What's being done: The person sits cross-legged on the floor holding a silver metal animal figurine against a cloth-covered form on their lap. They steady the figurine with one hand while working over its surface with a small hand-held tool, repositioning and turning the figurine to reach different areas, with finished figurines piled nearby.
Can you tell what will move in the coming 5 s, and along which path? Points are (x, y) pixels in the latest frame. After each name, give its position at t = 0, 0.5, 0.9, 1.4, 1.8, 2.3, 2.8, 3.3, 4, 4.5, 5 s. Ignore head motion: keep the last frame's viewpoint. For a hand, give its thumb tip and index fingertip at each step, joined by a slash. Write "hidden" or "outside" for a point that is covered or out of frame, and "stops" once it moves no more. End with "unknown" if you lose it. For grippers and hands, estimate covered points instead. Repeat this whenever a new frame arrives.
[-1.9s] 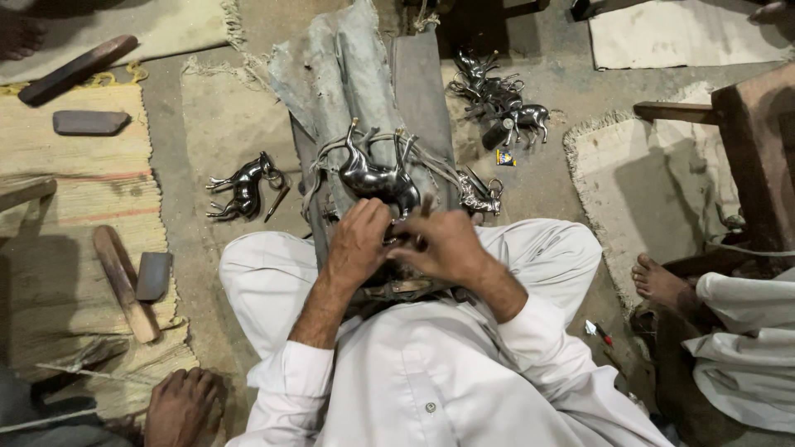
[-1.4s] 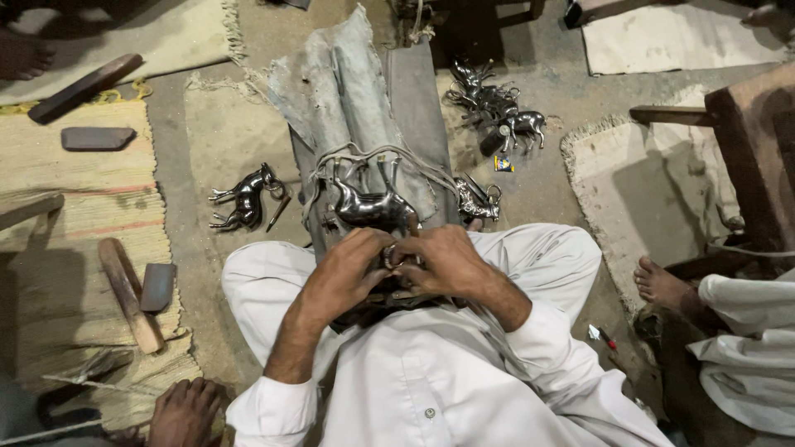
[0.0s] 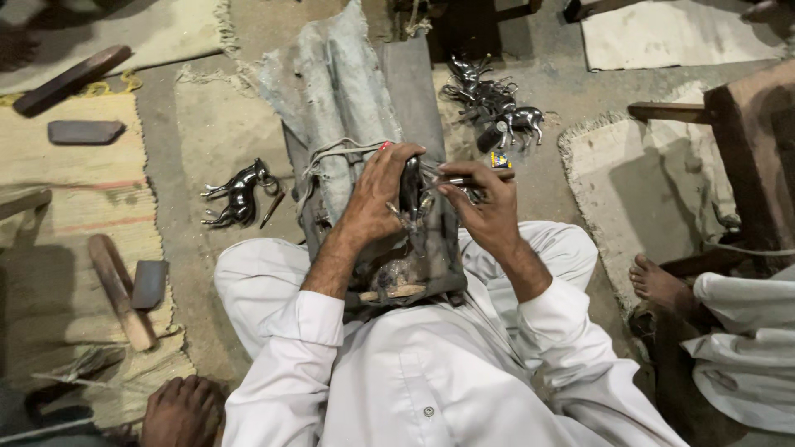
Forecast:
silver horned animal figurine: (411, 194) (408, 196) (405, 195) (408, 193) (408, 193) (406, 194) (407, 195) (410, 192) (412, 193) (400, 176) (423, 173)
small wooden-handled hand tool: (475, 178) (451, 172) (452, 161) (463, 177) (462, 177) (452, 164) (458, 159) (469, 179) (463, 197) (417, 227) (431, 219)
left hand: (420, 214)/(422, 146) (412, 217)/(417, 148) (414, 211)/(413, 146) (423, 213)/(415, 144) (423, 207)/(416, 143) (425, 206)/(416, 139) (424, 210)/(415, 143) (428, 205)/(420, 141) (422, 199)/(422, 135) (423, 167)/(399, 117) (455, 164)/(416, 118)
right hand: (442, 186)/(445, 170) (423, 187)/(421, 181) (430, 184)/(423, 178) (435, 187)/(433, 183) (434, 191)/(435, 189) (421, 182)/(422, 173) (431, 181)/(429, 175) (435, 182)/(434, 176) (452, 189)/(443, 207) (417, 211)/(428, 228) (433, 207)/(437, 220)

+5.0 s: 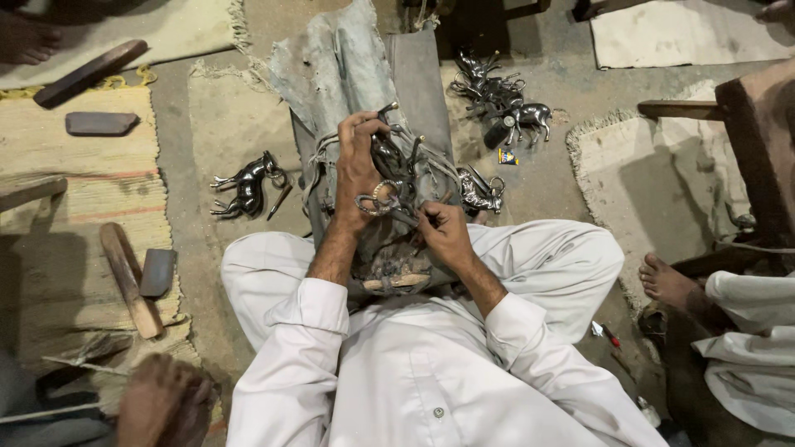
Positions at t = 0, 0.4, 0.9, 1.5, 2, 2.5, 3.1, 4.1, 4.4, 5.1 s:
silver horned animal figurine: (390, 168) (413, 166) (399, 156) (416, 102) (417, 105) (412, 114) (407, 124) (406, 126) (406, 128) (411, 131)
small wooden-handled hand tool: (407, 217) (423, 213) (417, 204) (444, 168) (445, 171) (438, 176) (483, 104) (477, 99) (478, 104) (485, 118)
left hand: (421, 157)/(384, 111) (440, 171)/(403, 99) (425, 140)/(395, 100) (413, 85)/(402, 34) (411, 88)/(407, 45) (403, 117)/(407, 55) (411, 122)/(406, 74) (407, 125)/(402, 78) (411, 125)/(403, 82) (403, 123)/(406, 85)
right hand: (410, 205)/(414, 218) (420, 201)/(418, 210) (416, 195)/(407, 203) (424, 163)/(421, 169) (426, 163)/(425, 166) (437, 149)/(439, 163) (439, 120)/(437, 105) (436, 118)/(437, 106) (439, 123)/(437, 112) (441, 129)/(447, 126)

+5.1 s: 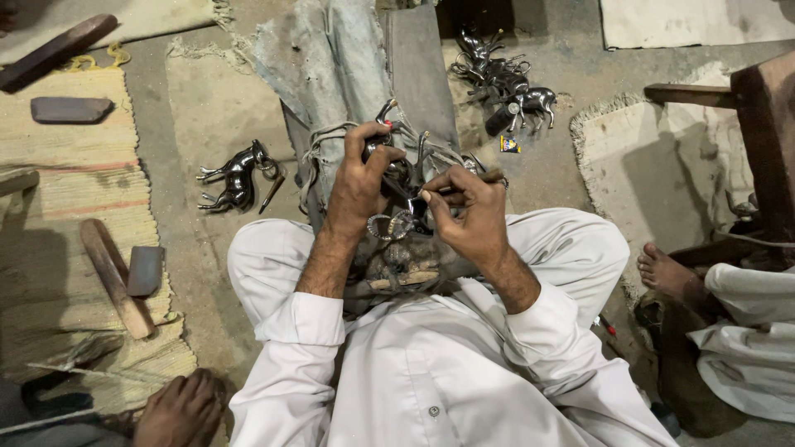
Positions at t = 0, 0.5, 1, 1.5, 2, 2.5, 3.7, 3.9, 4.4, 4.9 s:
silver horned animal figurine: (401, 186) (397, 186) (393, 187) (393, 186) (392, 186) (396, 187) (414, 201) (426, 192) (436, 206) (434, 229)
small wooden-handled hand tool: (462, 185) (458, 187) (453, 171) (455, 172) (457, 189) (462, 194) (446, 202) (452, 209) (468, 227) (482, 242)
left hand: (395, 176)/(397, 152) (395, 179)/(394, 154) (395, 182)/(390, 154) (397, 182)/(389, 154) (391, 180)/(391, 155) (394, 180)/(395, 159) (398, 203)/(419, 163) (399, 206)/(382, 151) (393, 228)/(400, 194) (394, 219)/(426, 189)
right hand: (426, 193)/(431, 190) (425, 199)/(428, 199) (421, 180)/(421, 175) (426, 187)/(424, 183) (424, 195)/(424, 189) (428, 201)/(431, 199) (406, 216)/(422, 197) (420, 199)/(419, 196) (435, 227)/(435, 234) (456, 254)/(454, 232)

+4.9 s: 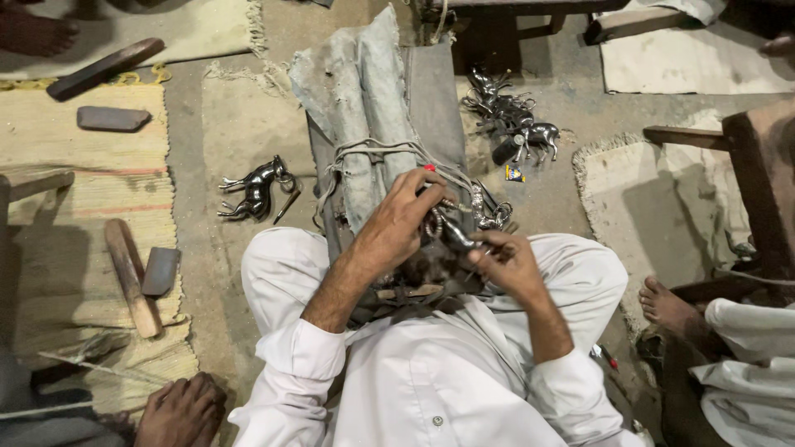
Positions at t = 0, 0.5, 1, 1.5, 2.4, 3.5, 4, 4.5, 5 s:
silver horned animal figurine: (452, 231) (439, 248) (419, 231) stops
small wooden-handled hand tool: (494, 248) (494, 234) (493, 217) (469, 195) stops
left hand: (418, 218)/(449, 190) (436, 209)/(442, 192) (396, 169)/(424, 172) (394, 173)/(423, 175) (394, 178)/(422, 179) stops
right hand: (470, 257)/(469, 239) (425, 271)/(438, 255) (466, 216)/(469, 201) (437, 199)/(436, 192) (440, 199)/(439, 196) (440, 206)/(439, 202) (442, 200)/(443, 195) (442, 202)/(440, 197) (442, 205)/(443, 202)

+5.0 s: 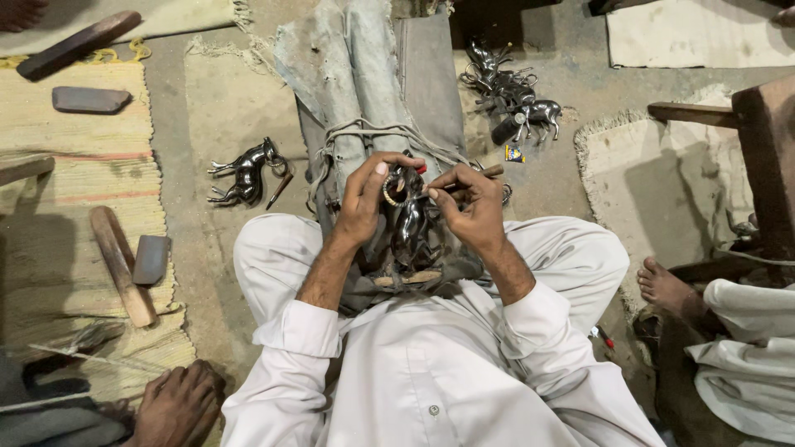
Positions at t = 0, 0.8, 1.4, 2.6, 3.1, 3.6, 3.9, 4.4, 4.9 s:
silver horned animal figurine: (410, 217) (420, 206) (421, 206) (424, 209) (415, 210) (416, 212) (415, 211) (419, 210) (421, 209)
small wooden-handled hand tool: (466, 183) (474, 177) (477, 174) (483, 197) (470, 185) (468, 180) (468, 180) (475, 188) (482, 194)
left hand: (380, 165)/(410, 164) (392, 182)/(412, 166) (398, 181)/(414, 166) (404, 181)/(422, 169) (383, 185)/(403, 174) (380, 188)/(401, 176) (381, 187)/(402, 173) (391, 184)/(409, 171) (396, 183)/(413, 172)
right hand: (434, 188)/(435, 185) (442, 182)/(442, 178) (444, 184)/(444, 181) (448, 203)/(449, 197) (439, 187)/(440, 186) (434, 187)/(435, 184) (436, 190)/(437, 187) (441, 194)/(444, 192) (446, 198)/(448, 196)

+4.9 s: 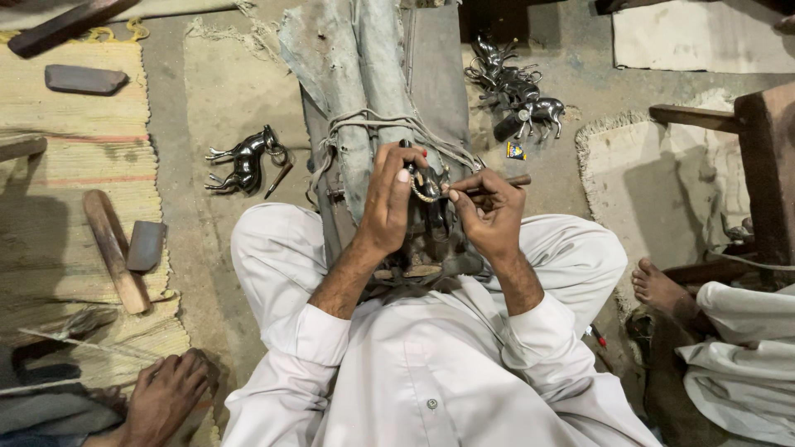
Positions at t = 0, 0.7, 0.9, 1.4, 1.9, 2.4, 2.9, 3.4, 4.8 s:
silver horned animal figurine: (429, 201) (438, 201) (439, 201) (445, 203) (459, 200) (468, 162) (462, 142) (468, 120) outside
small wooden-handled hand tool: (489, 187) (497, 195) (499, 198) (497, 200) (513, 211) (556, 180) hidden hidden outside
left hand: (403, 173)/(420, 163) (416, 169)/(433, 160) (421, 169)/(437, 159) (428, 166)/(441, 156) (454, 174)/(442, 150) (450, 183)/(430, 183) (450, 191)/(441, 177) (458, 149)/(467, 70) (604, 9)/outside
right hand: (453, 190)/(454, 189) (461, 199)/(463, 196) (463, 203)/(464, 196) (464, 203)/(467, 197) (448, 218)/(485, 174) (506, 162)/(525, 155) (446, 138)/(449, 149) (461, 117)/(467, 129) outside

